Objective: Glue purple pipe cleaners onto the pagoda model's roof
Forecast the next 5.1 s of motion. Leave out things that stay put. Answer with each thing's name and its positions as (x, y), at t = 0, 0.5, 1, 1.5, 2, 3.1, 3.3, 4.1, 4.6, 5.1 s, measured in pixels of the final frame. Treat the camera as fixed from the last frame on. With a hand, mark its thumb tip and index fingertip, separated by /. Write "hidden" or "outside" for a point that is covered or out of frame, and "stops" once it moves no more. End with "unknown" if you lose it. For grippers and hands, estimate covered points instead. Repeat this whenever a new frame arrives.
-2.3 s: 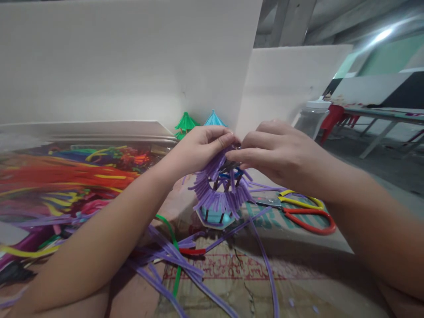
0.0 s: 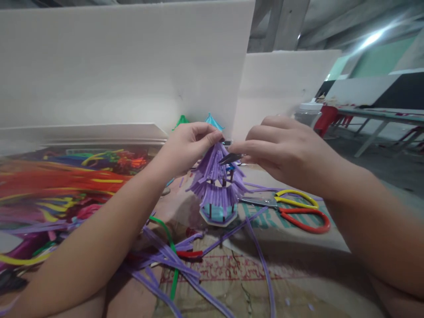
small metal snips: (231, 159) (233, 158) (233, 157) (233, 151) (232, 148) (233, 149) (233, 148) (232, 150) stops
left hand: (227, 135)/(221, 145) (222, 137)/(217, 146) (219, 137)/(215, 146) (221, 138)/(216, 148) (223, 139)/(219, 148) (224, 139)/(222, 148) (225, 140)/(225, 148) (226, 141)/(227, 149) stops

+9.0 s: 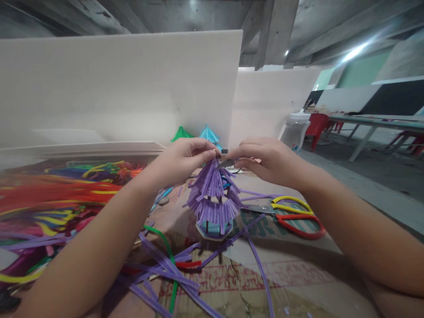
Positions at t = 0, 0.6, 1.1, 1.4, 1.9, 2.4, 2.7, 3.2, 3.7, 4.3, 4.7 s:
purple pagoda model: (214, 198) (215, 199) (215, 200) (214, 200) (215, 201) (212, 197) (209, 191) stops
small metal snips: (227, 163) (227, 161) (226, 162) (229, 160) (227, 162) (229, 150) (228, 161) (227, 163) (226, 165) (226, 168) (225, 171)
left hand: (218, 154)/(218, 160) (220, 154)/(220, 160) (220, 155)/(221, 161) (220, 155)/(221, 161) (221, 154)/(222, 161) (216, 152)/(216, 159) (212, 148)/(212, 154) stops
right hand: (235, 161)/(227, 161) (236, 160)/(227, 159) (235, 161)/(226, 160) (237, 160)/(227, 159) (234, 160)/(225, 160) (241, 153)/(229, 150) (238, 159)/(227, 160) (235, 162)/(224, 161) (233, 163)/(224, 162) (234, 165)/(224, 165) (232, 169)/(223, 167)

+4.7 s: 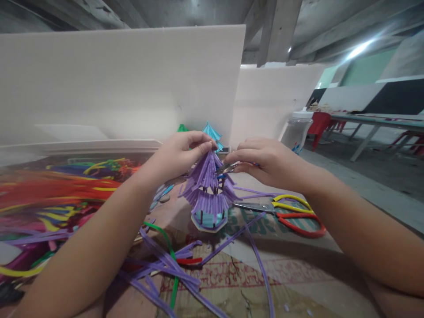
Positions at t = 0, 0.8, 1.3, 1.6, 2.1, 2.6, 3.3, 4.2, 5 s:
purple pagoda model: (209, 189) (207, 189) (207, 188) (205, 186) (206, 187) (206, 186) (203, 180) (203, 171) (205, 175)
small metal snips: (226, 169) (226, 173) (226, 172) (226, 166) (225, 171) (224, 171) (233, 159) (242, 205) hidden
left hand: (215, 145)/(215, 152) (214, 144)/(213, 152) (213, 144)/(213, 153) (211, 143)/(211, 150) (213, 143)/(212, 151) (215, 146)/(214, 152) (207, 141)/(208, 147) (197, 138)/(200, 142) (195, 132)/(195, 126)
right hand: (233, 167)/(224, 165) (234, 171)/(224, 168) (233, 171)/(224, 169) (236, 166)/(224, 162) (234, 168)/(223, 166) (232, 169)/(224, 168) (240, 157)/(231, 153) (251, 214)/(244, 214) (248, 195)/(242, 196)

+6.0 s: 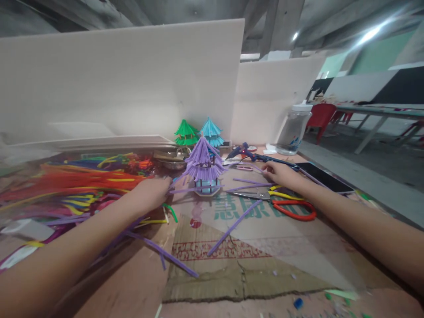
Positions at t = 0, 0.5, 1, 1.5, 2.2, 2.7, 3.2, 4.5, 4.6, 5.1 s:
red and yellow scissors: (278, 200) (278, 200) (277, 187) (274, 190) (274, 190) (274, 190) (274, 190) (282, 182) stops
bunch of purple pipe cleaners: (136, 225) (132, 211) stops
straight purple pipe cleaner: (235, 227) (230, 217) (207, 198) (214, 195) (237, 188) stops
left hand: (167, 192)/(171, 190) (211, 231)/(208, 230) (205, 186)/(204, 186) (206, 195)/(208, 194) (202, 188)/(205, 189) stops
right hand: (264, 172)/(263, 172) (242, 200)/(247, 205) (239, 194)/(241, 199) (233, 209)/(220, 202) (222, 219)/(207, 210) (240, 189)/(242, 220) (258, 205)/(245, 195) (281, 194)/(273, 190) (278, 202)/(266, 189) (292, 267)/(254, 260)

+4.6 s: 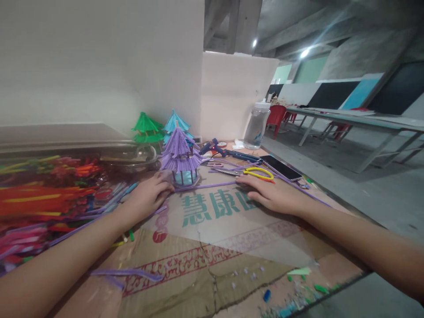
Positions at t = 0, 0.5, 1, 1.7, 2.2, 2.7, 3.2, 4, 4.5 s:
purple pagoda model: (182, 159) (182, 159) (182, 159) (182, 159) (183, 158) (175, 165) (177, 168) (175, 164) (175, 165)
curved purple pipe cleaner: hidden hidden hidden hidden hidden hidden hidden (204, 167) (221, 123)
left hand: (168, 191)/(171, 192) (168, 191)/(170, 192) (168, 191)/(172, 192) (164, 176)/(164, 178) (181, 121)/(178, 128) (175, 124)/(173, 131) (174, 124)/(173, 133) (171, 124)/(171, 131) (174, 127)/(175, 122)
right hand: (246, 195)/(235, 182) (260, 265)/(225, 263) (271, 225)/(279, 261) (230, 202)/(232, 212) (205, 209)/(199, 211) (206, 208)/(200, 211) (205, 199)/(210, 203) (203, 166)/(203, 168) (218, 112)/(216, 121)

